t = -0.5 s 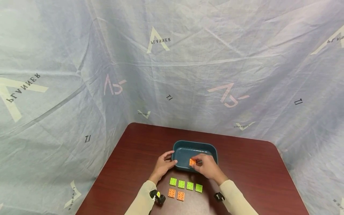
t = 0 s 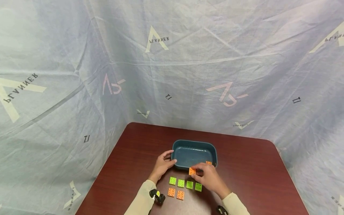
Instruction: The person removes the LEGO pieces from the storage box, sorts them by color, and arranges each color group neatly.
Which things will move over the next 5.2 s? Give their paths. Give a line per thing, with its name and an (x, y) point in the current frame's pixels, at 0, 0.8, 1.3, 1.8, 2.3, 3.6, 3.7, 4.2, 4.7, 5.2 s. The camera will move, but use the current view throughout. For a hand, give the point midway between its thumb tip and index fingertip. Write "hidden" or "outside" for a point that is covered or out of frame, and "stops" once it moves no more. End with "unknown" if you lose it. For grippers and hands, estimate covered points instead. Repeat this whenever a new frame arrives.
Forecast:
orange LEGO piece: (192, 171) (191, 189) (190, 196) stops
right hand: (192, 173) (190, 191) (188, 199) (188, 200) (189, 199) (202, 168) (204, 167) (206, 160) stops

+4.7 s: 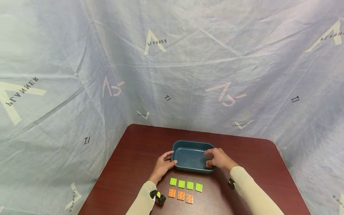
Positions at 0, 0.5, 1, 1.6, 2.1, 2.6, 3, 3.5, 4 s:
orange LEGO piece: (209, 165) (208, 165) (206, 167) (203, 167) (202, 167) (201, 167) (199, 164) stops
right hand: (206, 159) (204, 161) (202, 161) (202, 166) (202, 168) (202, 169) (200, 167) (198, 163) (199, 162)

